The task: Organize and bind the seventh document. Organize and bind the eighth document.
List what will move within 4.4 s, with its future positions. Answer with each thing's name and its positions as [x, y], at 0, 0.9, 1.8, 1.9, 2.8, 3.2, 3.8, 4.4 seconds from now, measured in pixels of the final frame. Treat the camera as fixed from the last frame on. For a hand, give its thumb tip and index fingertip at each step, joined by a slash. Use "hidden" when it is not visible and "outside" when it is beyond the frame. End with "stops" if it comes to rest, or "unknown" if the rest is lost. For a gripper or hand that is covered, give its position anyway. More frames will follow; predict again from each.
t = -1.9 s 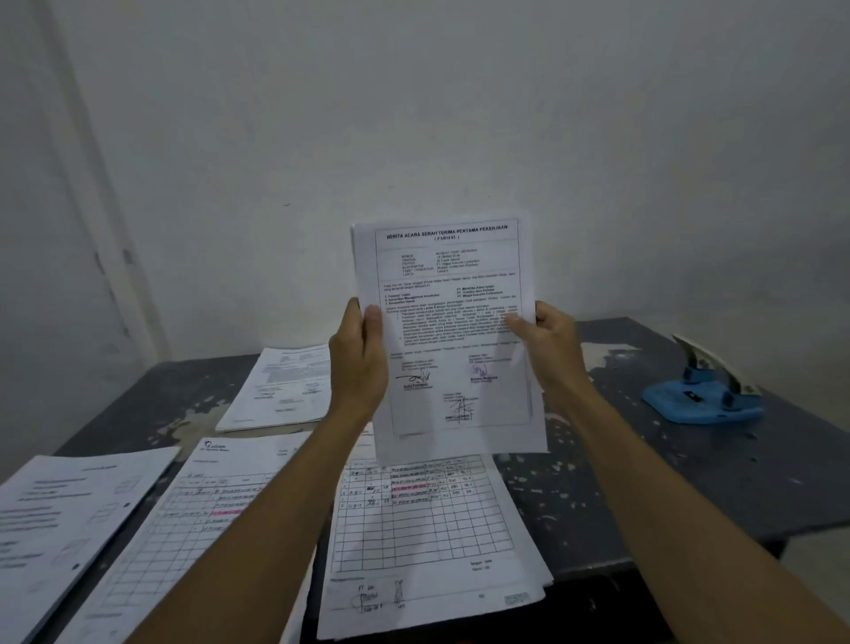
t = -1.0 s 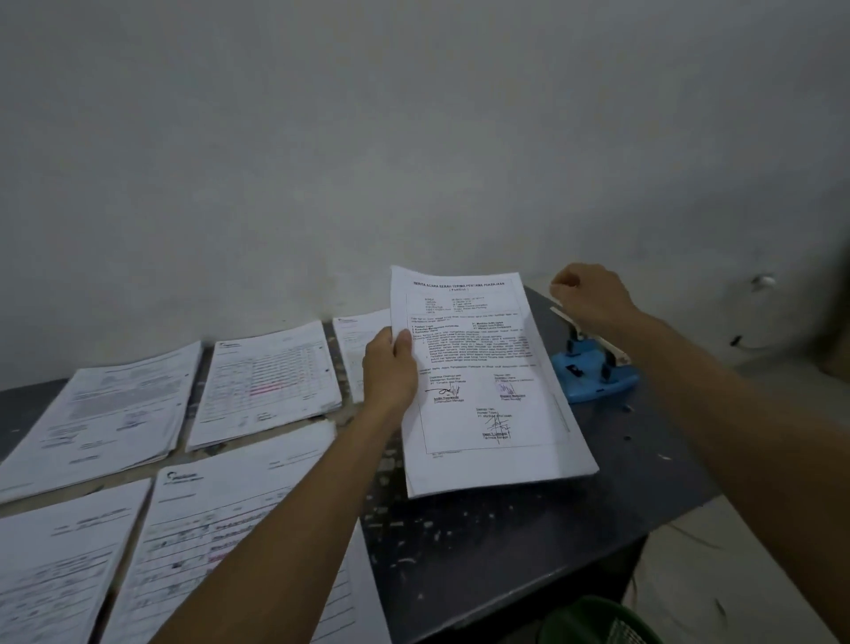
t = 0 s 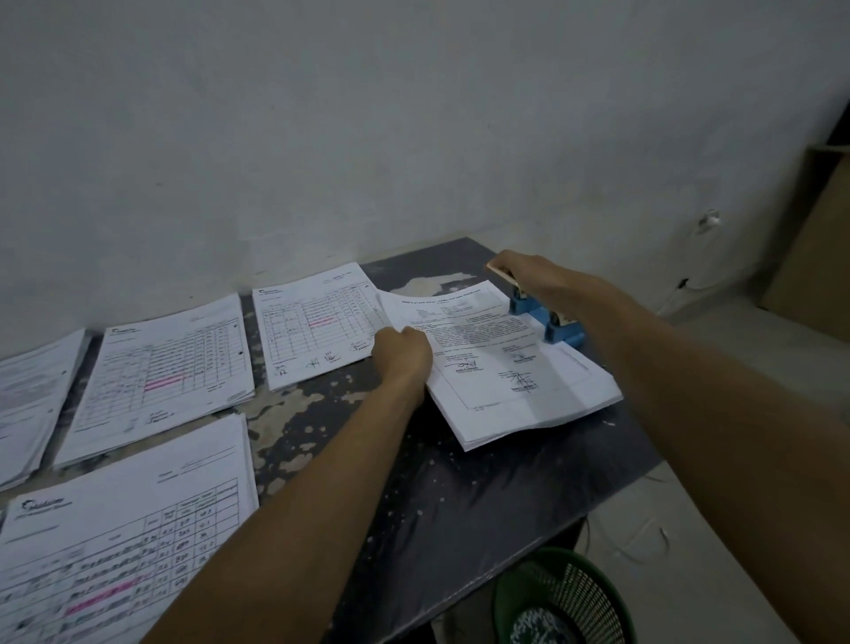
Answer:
signed document stack with bordered title page: [491, 359] [490, 367] [486, 370] [485, 371] [484, 367] [486, 365] [412, 367] [161, 535]
blue hole punch: [547, 316] hidden [566, 318] [567, 318] [564, 316] [542, 328] [508, 348] [508, 348]
left hand: [403, 333]/[405, 334] [405, 333]/[412, 347] [404, 338]/[411, 350] [403, 338]/[411, 350] [404, 337]/[409, 349] [403, 341]/[407, 349] [316, 325]/[332, 335] [0, 488]/[14, 528]
right hand: [496, 262]/[498, 285] [487, 277]/[489, 304] [484, 289]/[487, 294] [485, 290]/[487, 295] [467, 300]/[479, 280] [482, 266]/[482, 293] [462, 263]/[457, 239] [225, 463]/[239, 452]

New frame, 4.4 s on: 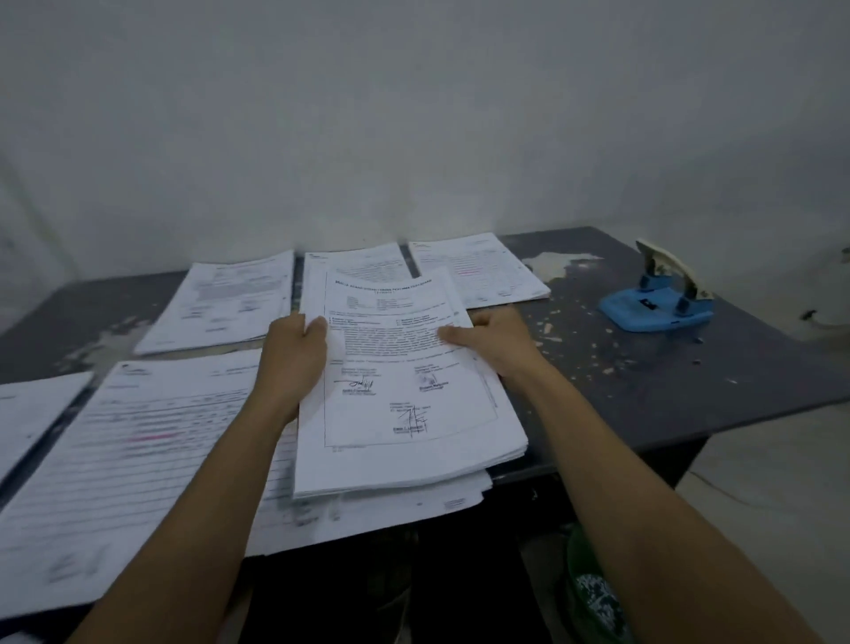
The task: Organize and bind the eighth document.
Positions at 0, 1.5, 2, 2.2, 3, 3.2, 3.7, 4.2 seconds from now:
signed document stack with bordered title page: [396, 372] [370, 406] [363, 411] [364, 414] [369, 375] [365, 346] [352, 308] [377, 275]
stack of table forms with pink highlight: [379, 511] [379, 511] [377, 527] [378, 532] [384, 518] [382, 493] [379, 459] hidden
left hand: [316, 317]/[322, 342] [306, 365]/[293, 344] [310, 372]/[296, 353] [314, 373]/[298, 358] [293, 347]/[287, 343] [284, 317]/[281, 312] [270, 290]/[244, 279] [284, 225]/[285, 221]
right hand: [440, 336]/[446, 332] [416, 357]/[443, 333] [393, 381]/[421, 331] [393, 387]/[421, 316] [406, 354]/[402, 322] [402, 323]/[404, 289] [387, 289]/[393, 253] [433, 242]/[439, 216]

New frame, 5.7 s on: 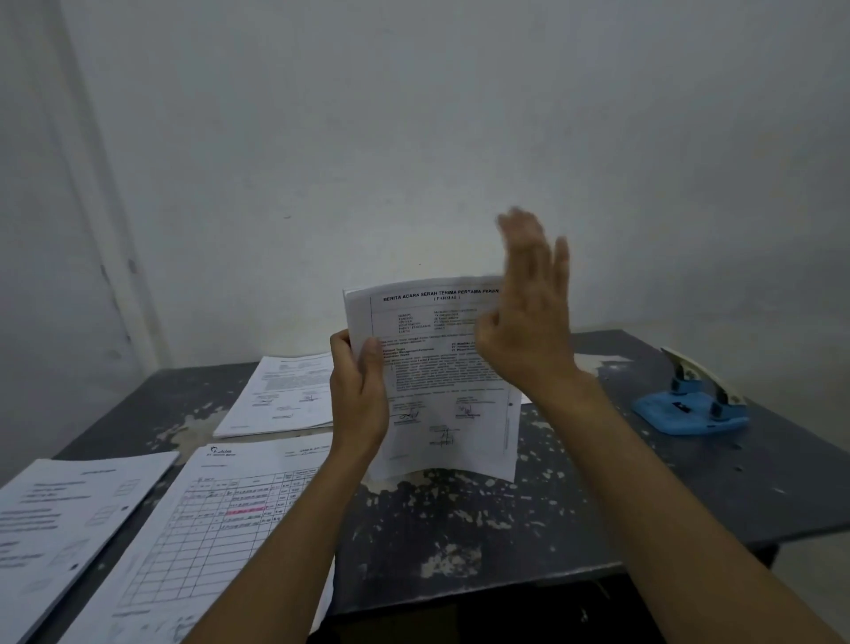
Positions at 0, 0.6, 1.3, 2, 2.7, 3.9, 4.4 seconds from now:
signed document stack with bordered title page: [436, 378] [441, 379] [444, 377] [425, 354] [264, 465] [260, 515] [248, 515]
stack of table forms with pink highlight: [206, 534] [206, 534] [206, 534] [206, 534] [206, 534] outside outside
left hand: [372, 336]/[370, 333] [369, 337]/[370, 335] [374, 338]/[371, 340] [346, 312]/[345, 322] [202, 406]/[193, 410] [203, 484]/[184, 468] [193, 467]/[181, 470]
right hand: [501, 312]/[505, 220] [492, 331]/[527, 290] [492, 358]/[510, 348] [488, 322]/[488, 339] [331, 426]/[326, 437] [302, 474]/[308, 459] [293, 482]/[304, 466]

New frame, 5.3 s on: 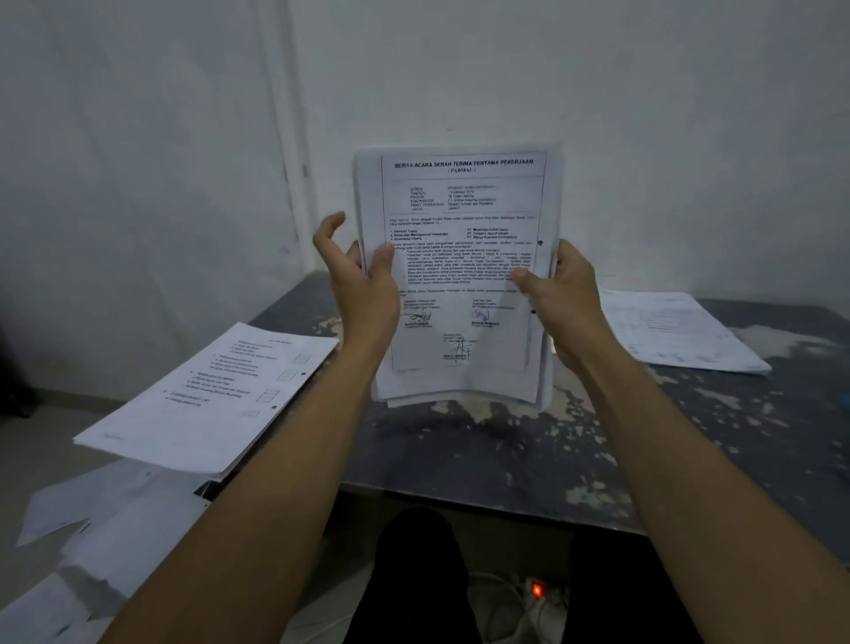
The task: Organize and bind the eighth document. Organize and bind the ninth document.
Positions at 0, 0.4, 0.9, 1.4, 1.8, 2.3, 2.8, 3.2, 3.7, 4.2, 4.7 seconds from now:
signed document stack with bordered title page: [458, 276] [473, 307] [473, 304] [468, 308] [469, 310] [467, 307] [413, 303] [300, 340] [252, 386] [249, 390] [281, 326]
checklist paper stack: [212, 396] [212, 396] [212, 396] [212, 396] [212, 396] [212, 396] [212, 396] [212, 396] [212, 396] [184, 452] [222, 410]
left hand: [385, 247]/[351, 223] [402, 257]/[403, 269] [396, 268]/[401, 282] [393, 266]/[400, 283] [396, 266]/[402, 272] [396, 266]/[409, 269] [345, 247]/[352, 268] [242, 278]/[235, 295] [206, 335]/[198, 350] [206, 333]/[200, 347] [215, 279]/[217, 297]
right hand: [514, 271]/[522, 250] [522, 295]/[525, 283] [530, 301]/[528, 297] [528, 308]/[523, 310] [524, 307]/[522, 303] [513, 288]/[512, 273] [468, 276]/[460, 269] [345, 309]/[349, 309] [296, 351]/[299, 366] [293, 359]/[307, 359] [326, 315]/[368, 301]

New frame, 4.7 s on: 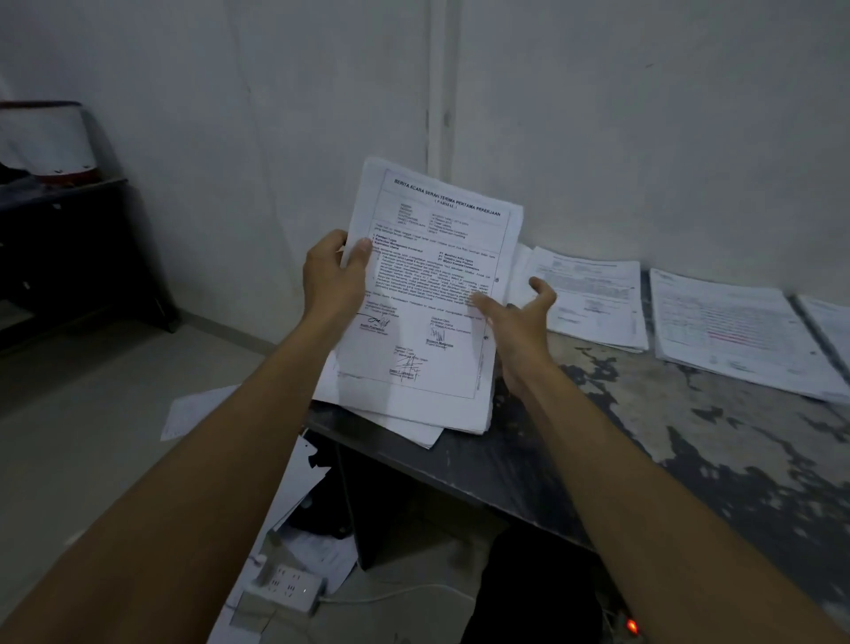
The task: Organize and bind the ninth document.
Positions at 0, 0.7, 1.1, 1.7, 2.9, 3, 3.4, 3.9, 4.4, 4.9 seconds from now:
signed document stack with bordered title page: [422, 299] [661, 229] [738, 295] [773, 294] [778, 301] [777, 301] [771, 300] [745, 289] [623, 237] [580, 278]
checklist paper stack: [405, 426] outside hidden hidden hidden hidden hidden hidden hidden hidden
left hand: [362, 237]/[360, 257] [569, 190]/[558, 192] [643, 235]/[641, 239] [671, 228]/[673, 246] [674, 243]/[678, 259] [675, 247]/[676, 257] [677, 246]/[676, 261] [661, 225]/[645, 255] [573, 174]/[563, 199] [547, 229]/[537, 247]
right hand: [474, 294]/[520, 282] [768, 210]/[754, 210] [836, 268]/[841, 257] outside outside outside outside outside/[833, 255] [693, 216]/[685, 224] [629, 265]/[633, 270]

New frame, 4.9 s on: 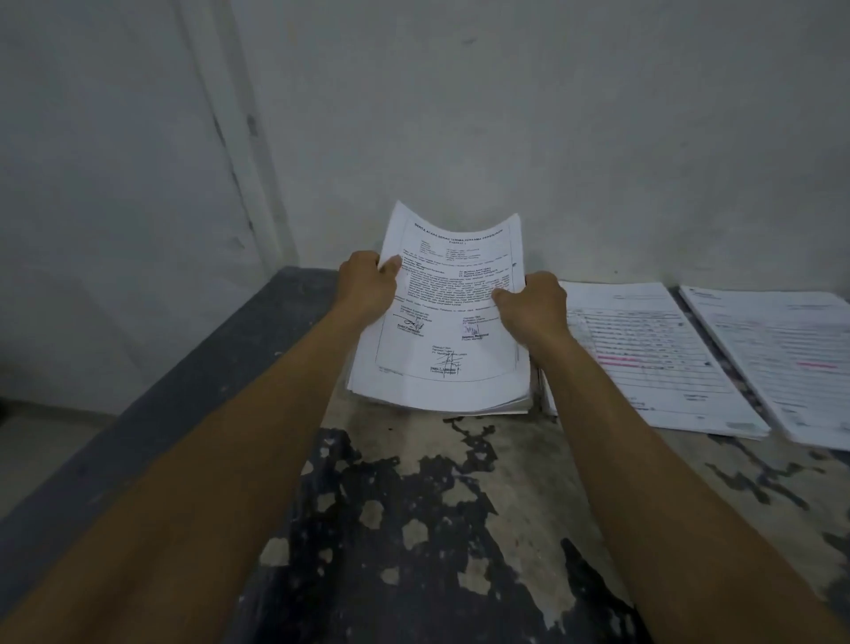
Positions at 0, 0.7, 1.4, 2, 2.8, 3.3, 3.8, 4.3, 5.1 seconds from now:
signed document stack with bordered title page: [446, 312] [444, 337] [438, 307] [432, 236] [437, 207] [440, 225] [431, 246] [441, 229] [445, 232]
stack of signed letters: [498, 408] [498, 408] [502, 397] [425, 71] hidden hidden hidden hidden hidden
left hand: [395, 255]/[391, 279] [386, 297]/[382, 302] [375, 263]/[379, 265] [348, 207]/[350, 200] [342, 178]/[354, 192] [358, 187]/[359, 196] [357, 188]/[360, 197] [356, 191]/[362, 200] [362, 202]/[374, 214]
right hand: [498, 289]/[505, 292] [491, 318]/[500, 317] [481, 290]/[489, 284] [487, 231]/[500, 228] [491, 203]/[505, 185] [489, 216]/[520, 186] [365, 164]/[359, 75] [502, 189]/[573, 140] [494, 225]/[505, 205]

